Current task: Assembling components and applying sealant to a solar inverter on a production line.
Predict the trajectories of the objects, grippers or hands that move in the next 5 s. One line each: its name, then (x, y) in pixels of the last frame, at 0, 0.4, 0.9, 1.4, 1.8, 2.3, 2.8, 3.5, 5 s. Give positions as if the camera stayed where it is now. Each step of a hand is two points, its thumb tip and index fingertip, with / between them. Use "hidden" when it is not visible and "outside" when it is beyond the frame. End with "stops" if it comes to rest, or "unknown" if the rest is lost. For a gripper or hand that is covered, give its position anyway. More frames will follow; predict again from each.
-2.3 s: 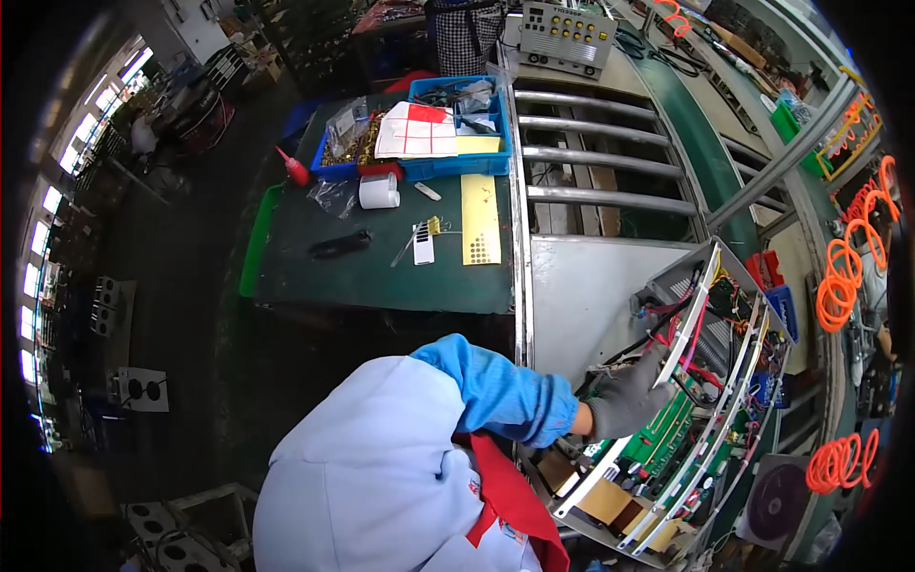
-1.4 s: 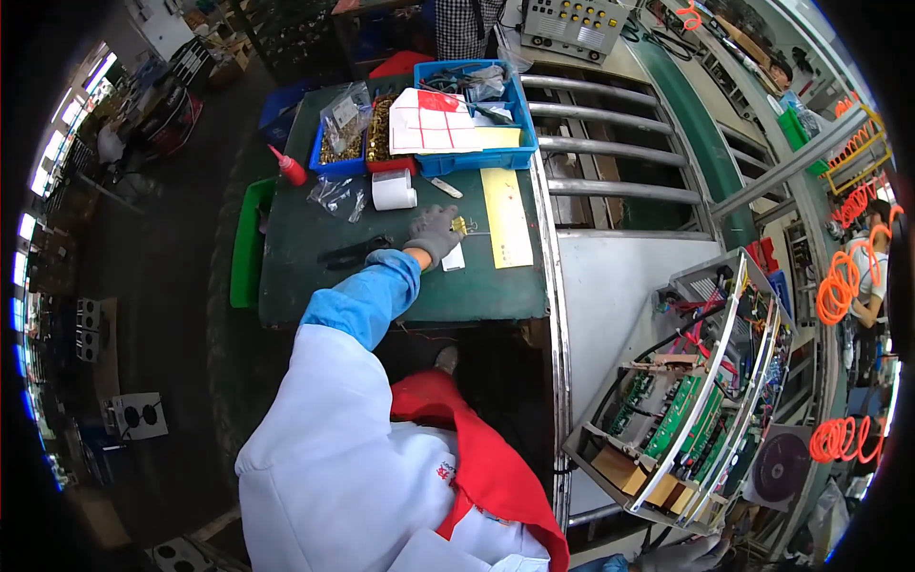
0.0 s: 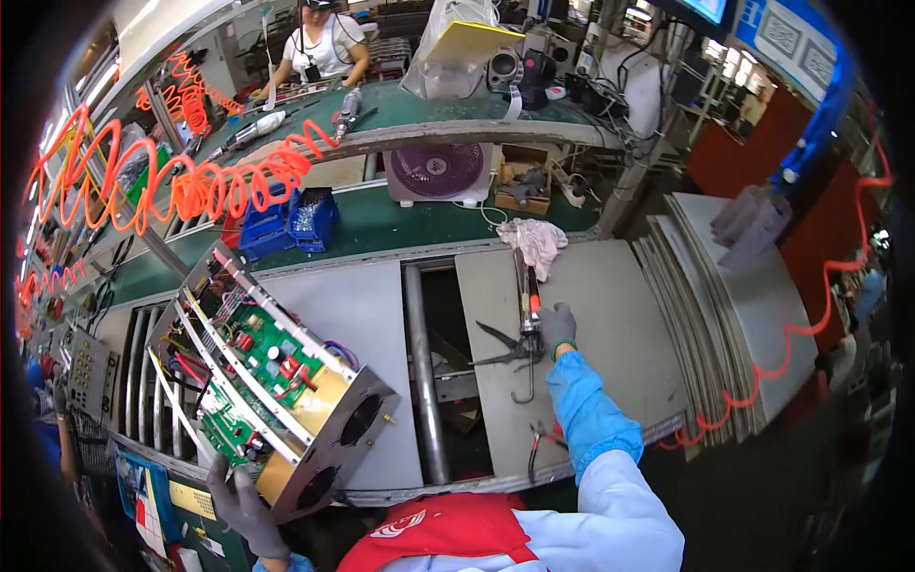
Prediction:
loose gray glove with green cuff: (526, 183) (526, 183) (521, 187) (401, 327) (251, 547) outside outside outside outside
black pliers: outside outside outside outside outside outside (211, 568) outside (190, 547)
empty clear plastic bag: outside outside outside outside outside outside outside outside (198, 566)
left hand: (236, 472)/(223, 454) (255, 466)/(248, 457) (247, 484)/(245, 480) (301, 470)/(272, 458) (271, 544)/(246, 539) outside outside outside outside
right hand: (539, 309)/(554, 307) (519, 211)/(534, 198) (538, 184)/(535, 184) (437, 340)/(412, 315) (270, 546)/(272, 543) outside/(223, 571) (224, 567)/(214, 559) outside (213, 563)/(210, 559)

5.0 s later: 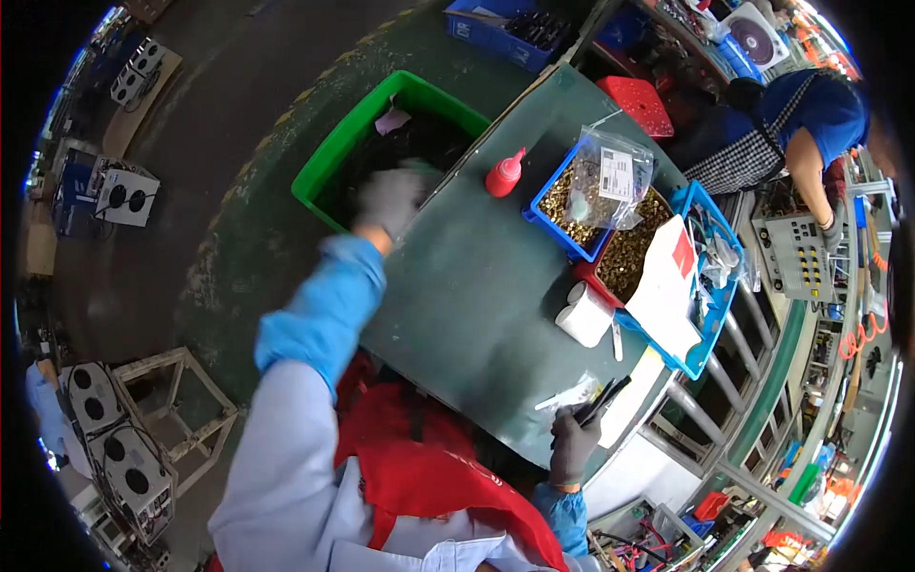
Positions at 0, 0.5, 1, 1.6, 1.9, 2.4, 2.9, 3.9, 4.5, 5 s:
loose gray glove with green cuff: (403, 183) (422, 236) (496, 321) (493, 326) (498, 325) (496, 321) (567, 294) (461, 233) (462, 229) (568, 308)
black pliers: (603, 399) (612, 398) (724, 322) (679, 294) stops
empty clear plastic bag: (578, 393) (584, 393) (717, 310) hidden hidden hidden hidden hidden hidden hidden
white label roll: (585, 315) (585, 315) (585, 315) (585, 315) (565, 316) (556, 305) (579, 393) (586, 354) (586, 354) (545, 368)
left hand: (418, 218)/(417, 220) (416, 268)/(414, 261) (487, 349)/(503, 332) (488, 350)/(503, 331) (491, 348)/(504, 330) (492, 347)/(505, 327) (574, 315)/(578, 304) (467, 252)/(470, 231) (465, 250)/(469, 229) (573, 336)/(583, 324)
right hand: (561, 409)/(569, 409) (575, 410)/(580, 411) (698, 329)/(699, 332) (593, 322)/(616, 316) (576, 328)/(586, 316) (581, 311)/(574, 302) (603, 399)/(596, 386) (555, 275)/(545, 280) (573, 306)/(571, 301) (551, 377)/(573, 365)

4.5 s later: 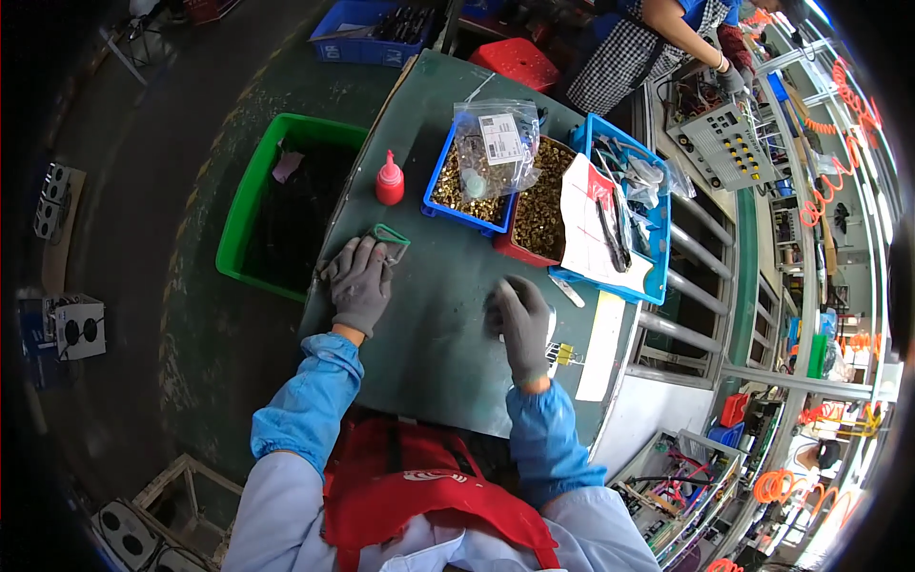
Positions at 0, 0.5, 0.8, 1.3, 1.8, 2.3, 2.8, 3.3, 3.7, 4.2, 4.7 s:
loose gray glove with green cuff: (375, 247) (504, 285) (487, 265) (276, 273) (317, 224) (304, 243) (372, 293) (407, 143) (409, 42) (430, 52) (437, 76)
white label roll: (543, 323) (504, 351) (504, 389) (498, 376) (522, 344) (493, 288) (508, 281) stops
red squeeze bottle: (389, 182) (389, 182) (389, 182) (389, 182) (389, 182) (389, 182) (377, 199) (411, 226) (416, 230) (412, 251) (419, 262)
left hand: (385, 267)/(381, 245) (520, 311)/(526, 296) (500, 285)/(504, 273) (286, 256)/(280, 256) (337, 231)/(343, 224) (316, 262)/(321, 248) (370, 319)/(387, 295) (413, 171)/(428, 152) (421, 45)/(419, 39) (440, 62)/(443, 57) (434, 100)/(449, 86)
right hand: (505, 284)/(503, 279) (513, 358)/(532, 338) (518, 395)/(528, 373) (513, 384)/(519, 360) (541, 354)/(553, 328) (509, 283)/(536, 251) (378, 194)/(393, 177) (411, 254)/(405, 232) (403, 267)/(406, 237) (401, 277)/(411, 242) (404, 277)/(420, 248)

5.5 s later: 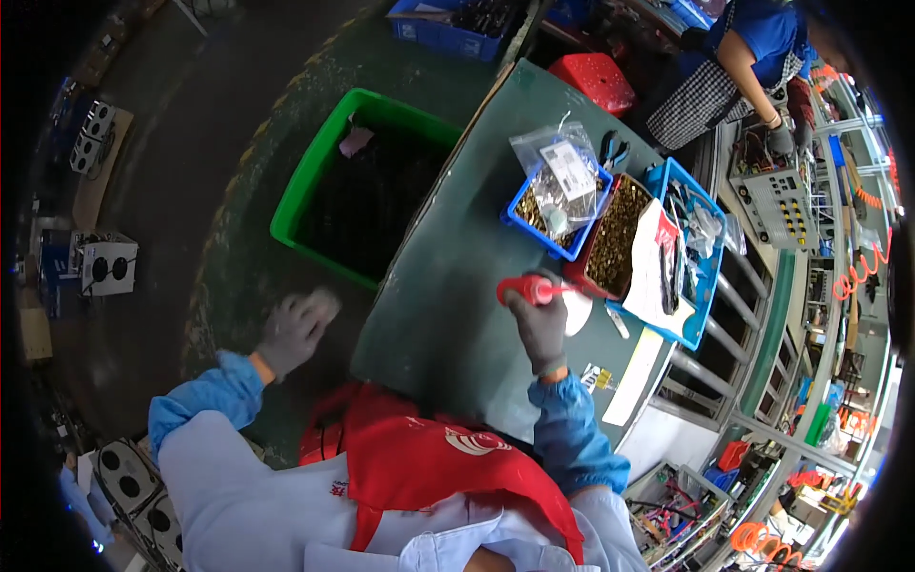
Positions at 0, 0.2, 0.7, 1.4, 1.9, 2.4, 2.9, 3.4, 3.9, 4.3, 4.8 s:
loose gray glove with green cuff: (315, 307) (449, 368) (439, 282) (486, 424) (444, 330) (523, 318) (566, 305) (555, 473) (605, 326) (547, 325) (595, 323)
white label roll: (575, 310) (575, 310) (569, 309) (621, 416) (523, 259) stops
red squeeze bottle: (526, 290) (516, 248) (488, 246) stops
label strip with gold binder clip: (595, 378) (595, 378) (595, 378) (595, 378) (595, 378) (537, 381) (562, 404) stops
tape-wrapped blade: (618, 322) (618, 322) (618, 322) (618, 322) (618, 322) (618, 322) (618, 322) (618, 322) (590, 325) (567, 327) (540, 308)
left hand: (319, 327)/(323, 309) (437, 394)/(455, 387) (438, 305)/(441, 283) (474, 445)/(493, 441) (448, 355)/(450, 330) (518, 341)/(529, 319) (571, 323)/(572, 301) (541, 481)/(554, 473) (618, 343)/(622, 328) (566, 331)/(563, 311) (603, 345)/(610, 318)
right hand: (510, 294)/(529, 278) (490, 253)/(511, 235) (560, 309)/(605, 316) (631, 425)/(642, 411) (570, 365)/(610, 359) (529, 372)/(546, 364) (568, 407)/(573, 402) (614, 394)/(648, 393) (619, 400)/(648, 397) (613, 400)/(646, 395) (599, 392)/(637, 382)

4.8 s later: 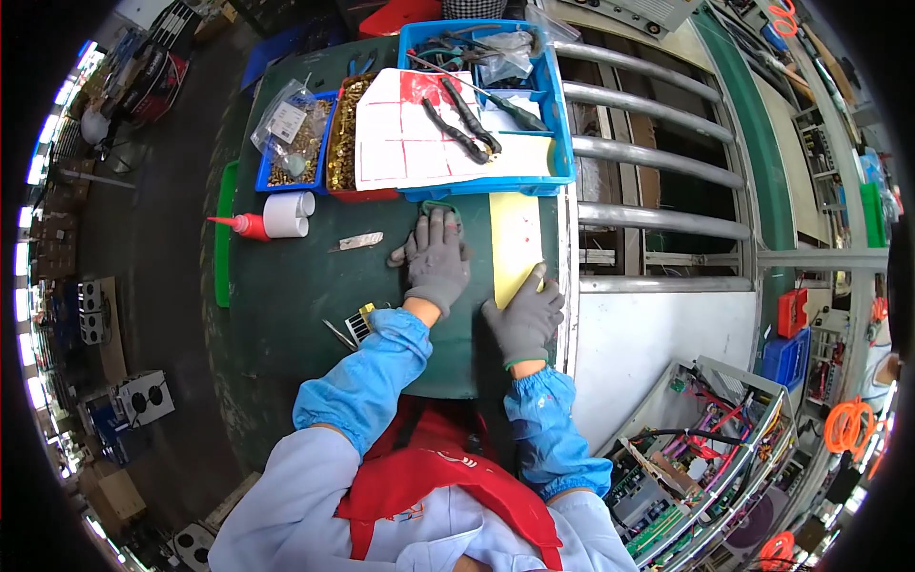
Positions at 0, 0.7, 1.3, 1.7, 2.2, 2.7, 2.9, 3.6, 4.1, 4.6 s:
loose gray glove with green cuff: (432, 229) (500, 237) (522, 262) (505, 281) (461, 217) (437, 240) (498, 392) (438, 307) (284, 327) (291, 290)
label strip with gold binder clip: (360, 323) (360, 323) (360, 323) (360, 323) (360, 323) (360, 323) (360, 323) (401, 272) (433, 260) (433, 260)
metal tweezers: (339, 335) (339, 335) (339, 335) (339, 335) (339, 335) (339, 335) (339, 335) (339, 335) (306, 359) (375, 380)
yellow sticker sheet: (516, 249) (658, 329) (655, 361) (660, 354) (651, 346) (620, 329) (568, 294) (505, 261) (508, 269) (508, 269)
left hand: (462, 246)/(450, 213) (523, 268)/(520, 246) (537, 284)/(542, 271) (531, 307)/(531, 294) (477, 249)/(485, 231) (475, 277)/(482, 266) (494, 399)/(504, 388) (437, 296)/(430, 258) (286, 338)/(276, 324) (302, 299)/(304, 290)
right hand: (492, 304)/(546, 269) (624, 369)/(649, 351) (611, 397)/(625, 388) (617, 391)/(628, 382) (611, 387)/(619, 378) (581, 379)/(593, 358) (543, 359)/(558, 327) (462, 343)/(494, 305) (374, 344)/(363, 326) (425, 391)/(432, 380)

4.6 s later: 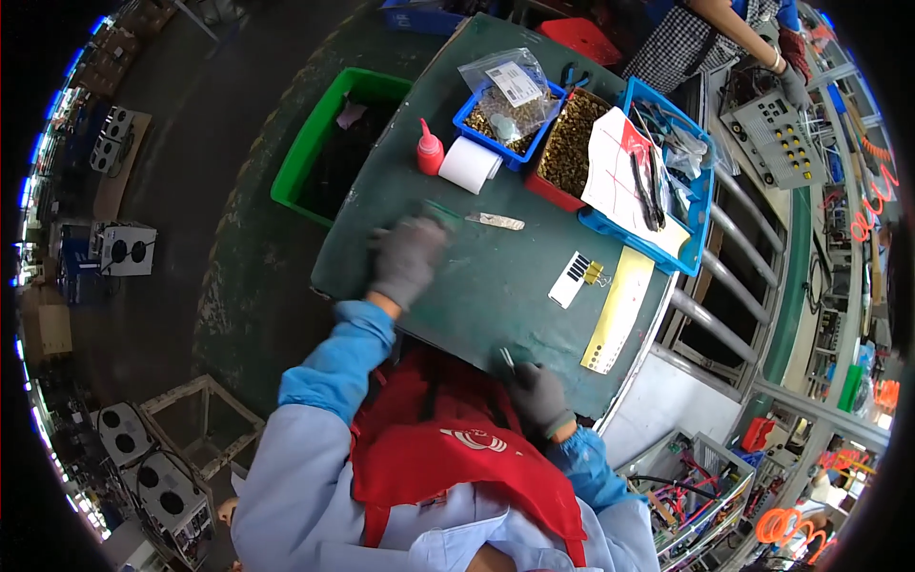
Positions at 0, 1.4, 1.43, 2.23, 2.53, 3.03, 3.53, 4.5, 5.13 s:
loose gray glove with green cuff: (422, 232) hidden hidden (417, 226) (417, 226) (417, 226) (417, 226) (415, 221) (516, 297)
red squeeze bottle: (429, 153) (429, 153) (429, 153) (429, 153) (429, 153) (429, 153) (434, 141) (383, 281) (469, 355)
metal tweezers: (508, 359) (529, 279) stops
left hand: (430, 247)/(436, 239) (498, 247)/(513, 217) (516, 253)/(529, 224) (526, 506)/(538, 495) (507, 476)/(513, 461) (469, 197)/(445, 165) (448, 156)/(437, 138) (395, 295)/(386, 285) (480, 357)/(482, 344)
right hand: (508, 381)/(514, 374) (478, 460)/(485, 457) (471, 471)/(476, 467) (532, 523)/(533, 517) (519, 504)/(521, 498) (517, 457)/(523, 449) (500, 435)/(507, 430) (441, 236)/(437, 240) (527, 306)/(530, 303)

